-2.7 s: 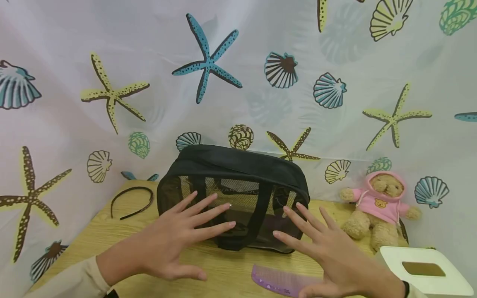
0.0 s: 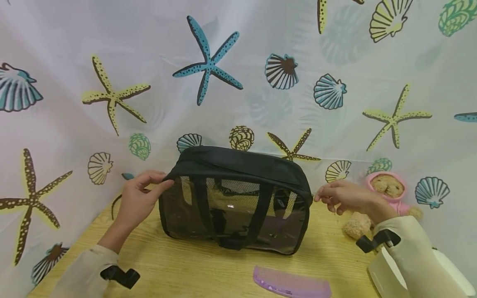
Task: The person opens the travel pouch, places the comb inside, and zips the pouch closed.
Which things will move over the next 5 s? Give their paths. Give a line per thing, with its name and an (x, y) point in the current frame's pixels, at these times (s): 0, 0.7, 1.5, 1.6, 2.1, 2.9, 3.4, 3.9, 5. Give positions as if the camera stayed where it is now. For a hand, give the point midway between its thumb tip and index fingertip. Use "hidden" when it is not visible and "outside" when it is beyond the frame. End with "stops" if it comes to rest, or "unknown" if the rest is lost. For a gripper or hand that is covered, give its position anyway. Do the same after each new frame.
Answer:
left hand: (166, 178) (165, 177) (166, 178) (166, 178) (165, 179) (165, 180) (164, 180) (166, 179) (188, 157)
right hand: (296, 192) (287, 181) (256, 167) (250, 165) (219, 158) (175, 155) (179, 158) (196, 154) (276, 184)

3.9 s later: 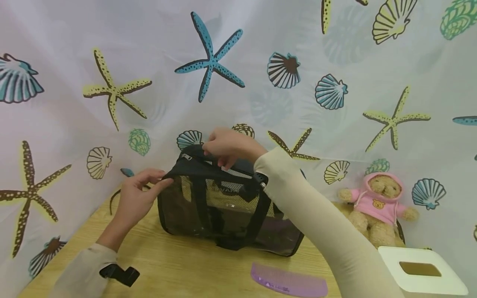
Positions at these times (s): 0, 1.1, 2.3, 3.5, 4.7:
left hand: (166, 175) (189, 154) (200, 160) (201, 161) unknown
right hand: (197, 151) (276, 183) (261, 178) (302, 250) (281, 268)

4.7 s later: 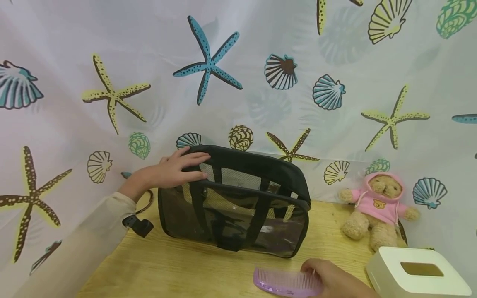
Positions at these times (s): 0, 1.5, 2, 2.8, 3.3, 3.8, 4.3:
purple comb: (289, 282) (279, 169) (252, 178) (246, 198) (248, 192) (248, 192) (246, 195)
right hand: (282, 270) (277, 171) (252, 175) (244, 185) stops

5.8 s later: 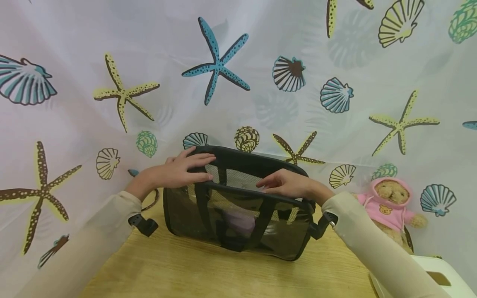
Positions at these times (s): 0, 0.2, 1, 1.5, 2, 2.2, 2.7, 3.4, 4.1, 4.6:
left hand: (204, 164) (204, 165) (182, 160) (170, 179) (168, 180) (169, 180) (169, 180) (169, 179) (169, 180) (167, 183)
right hand: (245, 185) (247, 182) (221, 162) (180, 163) (176, 165) (184, 159) (188, 163) (193, 162) (187, 159) (200, 160)

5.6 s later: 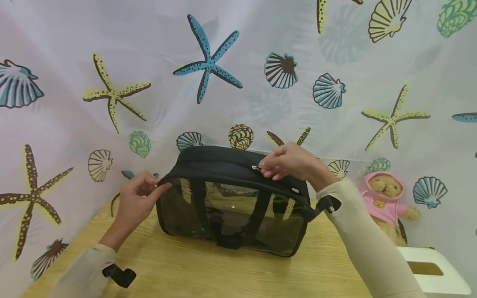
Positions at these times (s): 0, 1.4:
right hand: (247, 164) (298, 197)

